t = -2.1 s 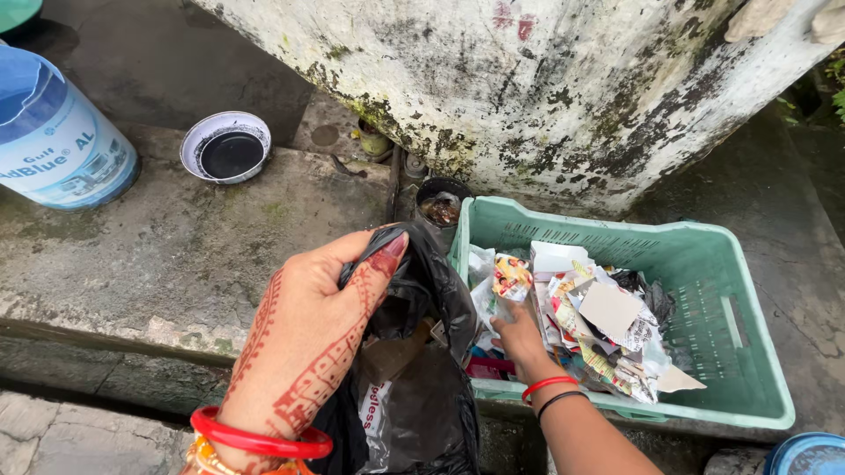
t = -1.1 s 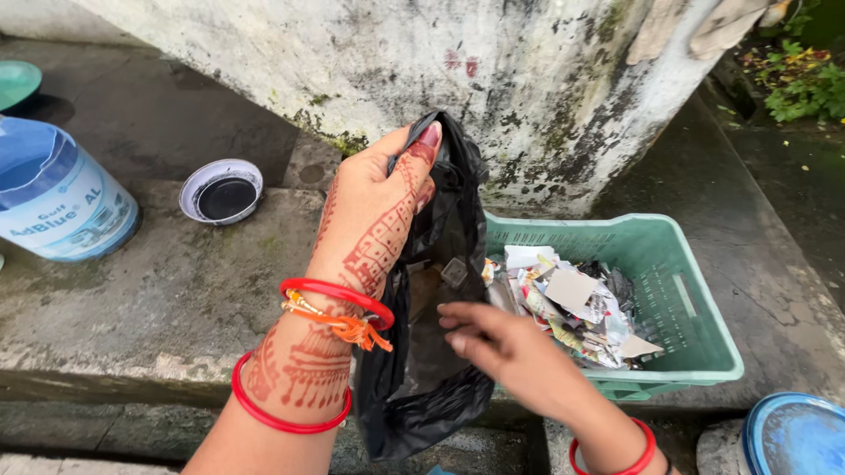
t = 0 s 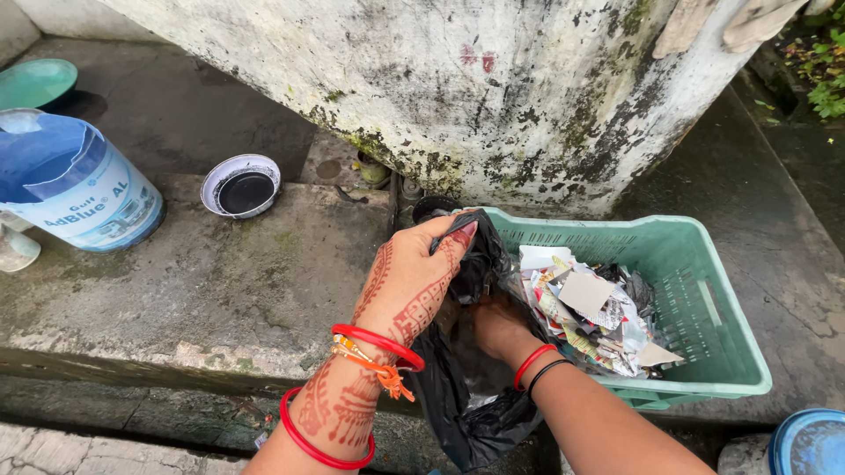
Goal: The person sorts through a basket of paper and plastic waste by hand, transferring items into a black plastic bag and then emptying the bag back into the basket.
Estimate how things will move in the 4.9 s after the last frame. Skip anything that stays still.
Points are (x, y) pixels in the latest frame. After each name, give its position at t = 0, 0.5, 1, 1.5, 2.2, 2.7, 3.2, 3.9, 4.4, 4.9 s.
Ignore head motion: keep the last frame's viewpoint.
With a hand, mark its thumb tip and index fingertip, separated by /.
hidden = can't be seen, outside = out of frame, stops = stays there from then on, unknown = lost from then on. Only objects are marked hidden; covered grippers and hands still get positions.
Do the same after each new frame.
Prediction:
black plastic bag: (465, 354) (467, 358) (469, 362) (453, 340) (378, 343) (401, 341) (434, 353) (432, 354) (432, 335) (448, 344)
clear plastic packet labelled Eggless: (481, 376) (476, 377) (473, 378) (459, 379) (385, 385) (416, 359) (447, 372) (467, 352) (475, 344) (466, 338)
small clear plastic square: hidden hidden hidden (448, 312) (475, 327) (498, 341) stops
left hand: (469, 232)/(475, 220) (468, 242)/(473, 233) (477, 247)/(487, 233) (438, 226)/(449, 215) (365, 215)/(383, 204) (370, 214)/(386, 202) (419, 219)/(435, 209) (428, 232)/(446, 217) (420, 236)/(439, 221) (416, 238)/(429, 225)
right hand: (486, 328)/(472, 316) (474, 327)/(463, 316) (461, 330)/(458, 320) (456, 335)/(453, 323) (498, 339)/(492, 329) (516, 354)/(508, 340) (509, 304)/(501, 296) (423, 394)/(419, 375) (451, 373)/(438, 347) (479, 381)/(468, 363)

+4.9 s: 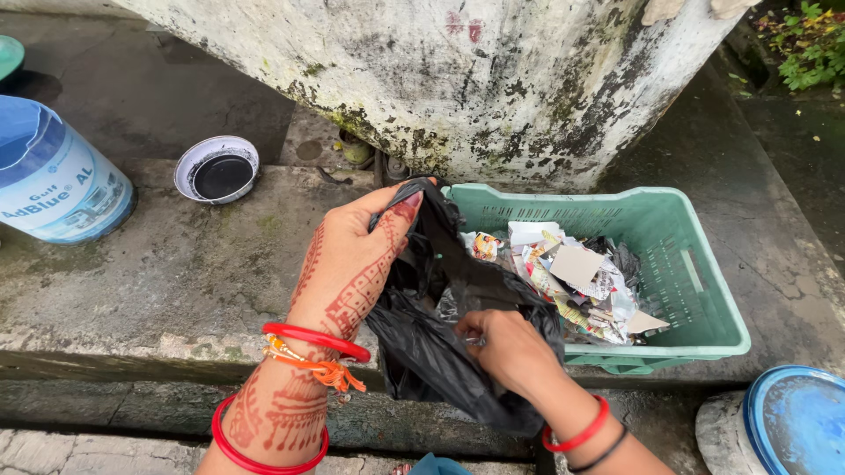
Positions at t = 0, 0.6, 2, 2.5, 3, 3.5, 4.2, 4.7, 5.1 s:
black plastic bag: (449, 310) (442, 311) (408, 346) (411, 340) (399, 337) (399, 336) (406, 337) (417, 335) (431, 319)
clear plastic packet labelled Eggless: (462, 310) (486, 305) (586, 207) (531, 223) (490, 231) (484, 236) (482, 249) (507, 205) (507, 205)
left hand: (415, 203)/(426, 191) (415, 204)/(427, 191) (397, 202)/(414, 187) (396, 205)/(411, 191) (395, 208)/(409, 193) (390, 213)/(405, 199) (402, 211)/(418, 197) (414, 195)/(428, 181) (456, 147)/(474, 128)
right hand: (476, 351)/(464, 334) (525, 325)/(512, 296) (634, 239)/(626, 219) (574, 256)/(571, 242) (515, 255)/(503, 244) (507, 302)/(493, 291) (511, 290)/(495, 278) (514, 269)/(502, 257) (539, 255)/(538, 240)

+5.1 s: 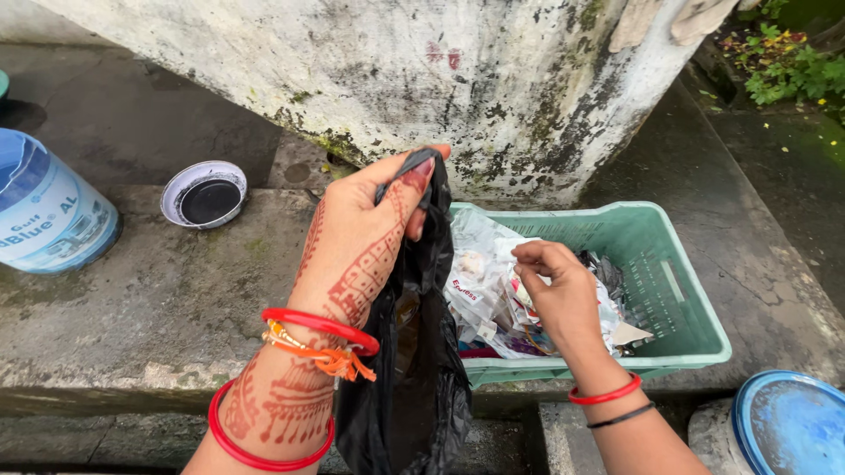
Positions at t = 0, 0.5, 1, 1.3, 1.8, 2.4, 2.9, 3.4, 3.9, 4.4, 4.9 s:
black plastic bag: (409, 336) (438, 335) (460, 338) (467, 339) (480, 347) (498, 337) (492, 333) (480, 345) stops
yellow and red paper label: hidden hidden (449, 330) (451, 328) (464, 334) (451, 345) (454, 330) (552, 282) (516, 239) (518, 255) (519, 254)
small brownish bottle: (407, 330) (435, 335) (454, 359) (456, 359) (464, 361) hidden hidden (461, 341) stops
left hand: (428, 170)/(446, 151) (454, 169)/(469, 158) (428, 225)/(421, 211) (424, 241)/(410, 222) (447, 305)/(476, 248) (450, 315)/(484, 248) (436, 315)/(468, 248) (421, 310)/(451, 244) (421, 303)/(452, 238) (425, 307)/(456, 241) (428, 307)/(460, 243)
right hand: (518, 269)/(517, 255) (464, 337)/(493, 310) (529, 314)/(544, 304) (543, 311)/(541, 303) (530, 326)/(538, 292) (456, 379)/(444, 364) (464, 384)/(455, 352) (591, 337)/(584, 315) (538, 283)/(526, 255) (549, 295)/(529, 266) (554, 284)/(535, 263)

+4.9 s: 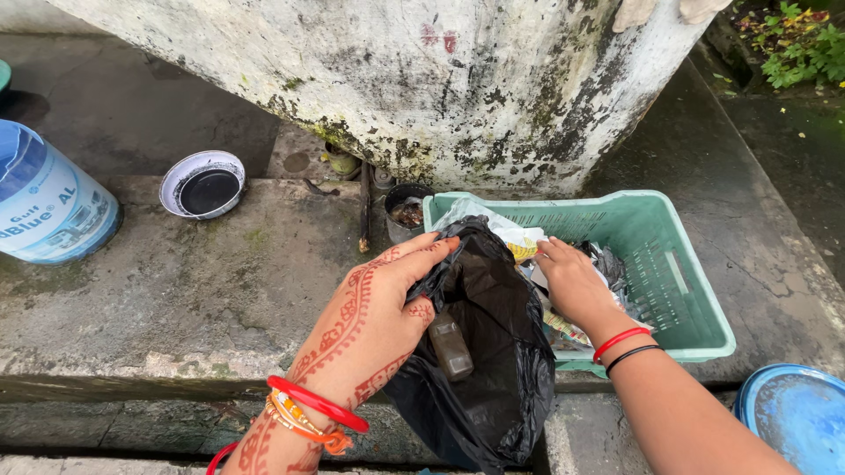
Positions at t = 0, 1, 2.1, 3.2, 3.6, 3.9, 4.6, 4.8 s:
black plastic bag: (475, 343) (476, 343) (480, 342) (425, 351) (386, 351) (384, 349) (440, 334) (445, 331)
small brownish bottle: (449, 343) (452, 344) (446, 339) (626, 329) (544, 314) (527, 342) (541, 343) (541, 343)
left hand: (419, 308)/(454, 240) (426, 298)/(458, 232) (425, 322)/(460, 251) (356, 323)/(383, 230) (351, 297)/(382, 208) (359, 303)/(386, 220) (409, 303)/(445, 224) (412, 303)/(446, 222)
right hand: (558, 278)/(539, 256) (547, 260)/(544, 249) (435, 344)/(456, 297) (625, 342)/(689, 264) (550, 317)/(577, 293) (550, 347)/(569, 337) (555, 353)/(587, 354) (555, 359)/(592, 361)

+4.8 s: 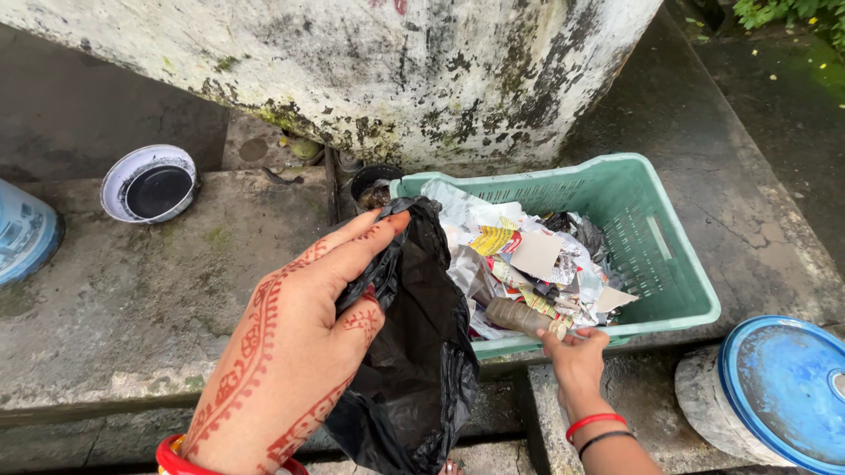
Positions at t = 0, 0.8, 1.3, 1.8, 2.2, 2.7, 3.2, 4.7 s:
black plastic bag: (407, 336) (408, 313) (312, 263) (315, 154) (348, 119) (489, 114) (412, 174) (377, 208)
left hand: (367, 309)/(398, 214) (365, 284)/(392, 189) (231, 287)/(209, 238) (211, 221)/(196, 208) (315, 134)/(309, 132) (342, 178)/(330, 167) (302, 134)/(293, 121) (259, 120)/(209, 55)
right hand: (541, 332)/(579, 330) (458, 344)/(467, 332) (405, 267)/(390, 220) (418, 168)/(382, 138) (503, 228)/(464, 199) (548, 185)/(540, 171) (556, 139)/(530, 79) (535, 140)/(548, 28)

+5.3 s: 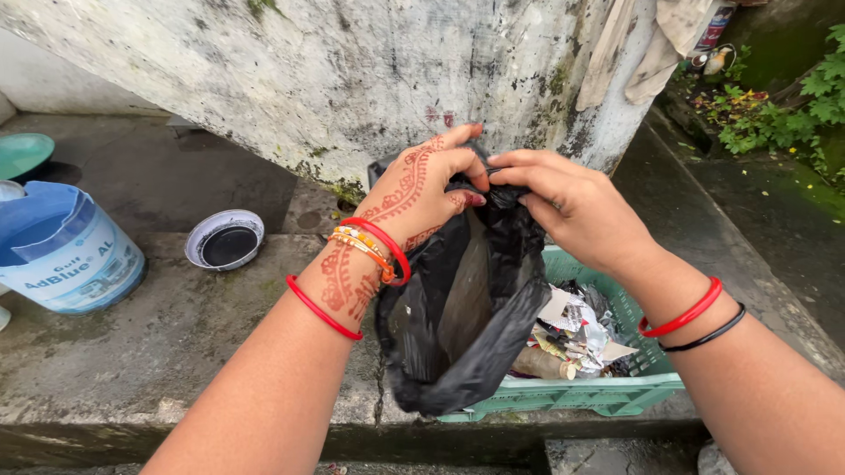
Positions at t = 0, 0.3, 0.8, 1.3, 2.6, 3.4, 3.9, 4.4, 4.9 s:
black plastic bag: (459, 290) (452, 300) (427, 285) (408, 302) (397, 295) (418, 295) (426, 297) (416, 297) (409, 298)
square grey cardboard piece: (554, 305) (554, 305) (554, 305) (554, 305) (514, 263) (477, 259) (477, 259) (477, 259) hidden
dark printed cigarette pack: hidden hidden hidden hidden (533, 320) (533, 320) (529, 321) (527, 295) (479, 299)
left hand: (473, 203)/(475, 183) (462, 208)/(472, 193) (427, 223)/(431, 210) (406, 261)/(414, 243) (381, 270)/(386, 255) (405, 267)/(415, 248) (413, 269)/(421, 251) (397, 278)/(407, 257) (395, 280)/(402, 260)
right hand: (526, 202)/(496, 178) (516, 213)/(500, 189) (514, 329)/(511, 320) (484, 389)/(482, 374) (544, 292)/(553, 285) (581, 324)/(592, 320) (532, 356)/(543, 311) (525, 326)/(546, 287) (488, 326)/(479, 285)

